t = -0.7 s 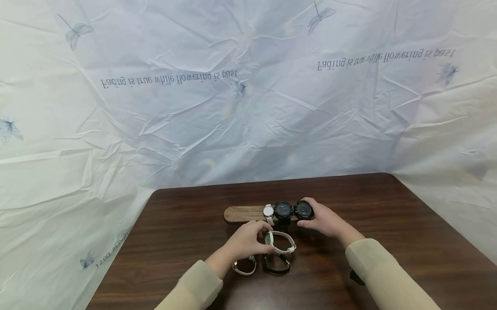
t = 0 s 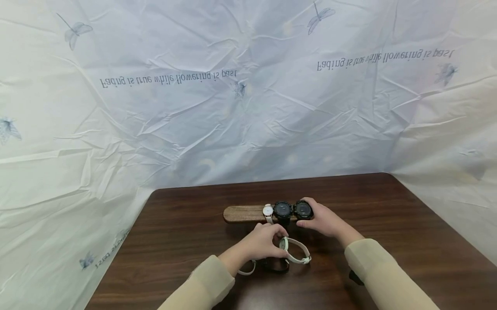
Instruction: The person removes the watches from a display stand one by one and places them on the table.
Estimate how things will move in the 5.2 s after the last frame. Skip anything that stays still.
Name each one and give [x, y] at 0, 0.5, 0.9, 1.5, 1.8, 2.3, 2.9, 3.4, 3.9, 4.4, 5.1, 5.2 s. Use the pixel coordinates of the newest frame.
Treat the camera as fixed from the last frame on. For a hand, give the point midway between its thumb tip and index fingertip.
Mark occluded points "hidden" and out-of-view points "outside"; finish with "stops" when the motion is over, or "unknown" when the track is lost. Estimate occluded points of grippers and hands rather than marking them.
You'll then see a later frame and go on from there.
mint green watch: [295, 251] [304, 255] [307, 258] [305, 258] [306, 258] [307, 261] stops
left hand: [291, 249] [298, 254] [300, 258] [299, 262] [300, 263] [300, 264] [290, 250] [282, 236] [276, 229] [266, 220] [255, 215] [254, 214]

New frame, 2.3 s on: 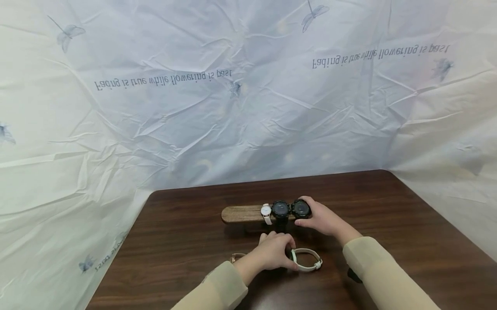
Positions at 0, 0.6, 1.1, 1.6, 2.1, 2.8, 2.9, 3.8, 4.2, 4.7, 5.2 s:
left hand: [299, 264] [288, 250] [280, 235] [274, 228] [264, 220] [253, 215] [251, 214] stops

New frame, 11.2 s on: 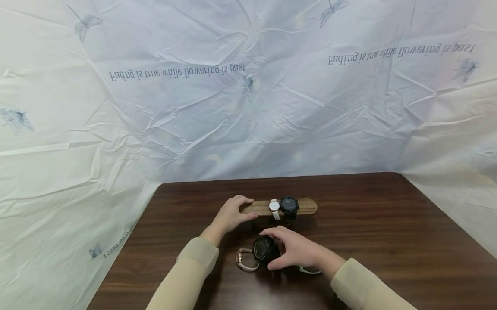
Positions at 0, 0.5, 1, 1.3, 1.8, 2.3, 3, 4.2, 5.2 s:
chunky black sports watch: [265, 250] [260, 256] [252, 271] [250, 278] [248, 284] stops
right hand: [266, 250] [259, 256] [250, 273] [247, 279] [244, 285] [244, 288] [244, 287] [259, 252] [291, 213]

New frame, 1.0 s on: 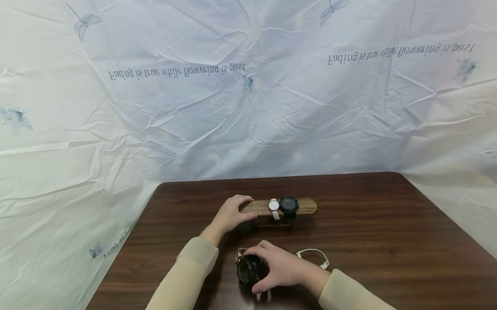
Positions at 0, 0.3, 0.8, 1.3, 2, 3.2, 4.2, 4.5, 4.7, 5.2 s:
chunky black sports watch: [252, 270] [250, 278] [248, 284] stops
right hand: [249, 273] [247, 279] [244, 285] [244, 288] [244, 287] [258, 252] [291, 213] [295, 207] stops

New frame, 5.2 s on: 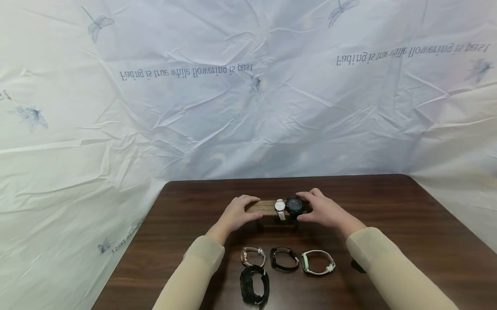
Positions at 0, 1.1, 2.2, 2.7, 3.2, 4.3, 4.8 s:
chunky black sports watch: [294, 206] [302, 206] [316, 205] [317, 205] [316, 205] [330, 208] [336, 217]
right hand: [299, 208] [302, 208] [319, 207] [319, 207] [318, 205] [331, 208] [338, 217]

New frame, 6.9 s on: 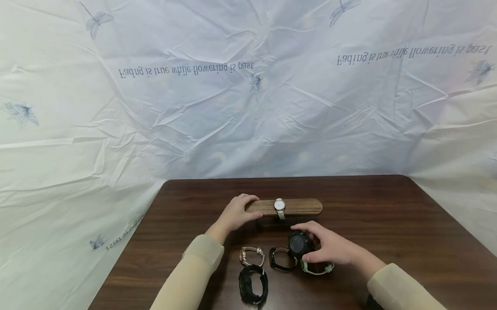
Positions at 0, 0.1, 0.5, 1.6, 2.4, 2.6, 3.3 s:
chunky black sports watch: [300, 243] [297, 246] [294, 256] [289, 274] [286, 283] [286, 284] [289, 293]
right hand: [300, 242] [298, 247] [292, 256] [285, 277] [280, 284] [281, 286] [284, 297]

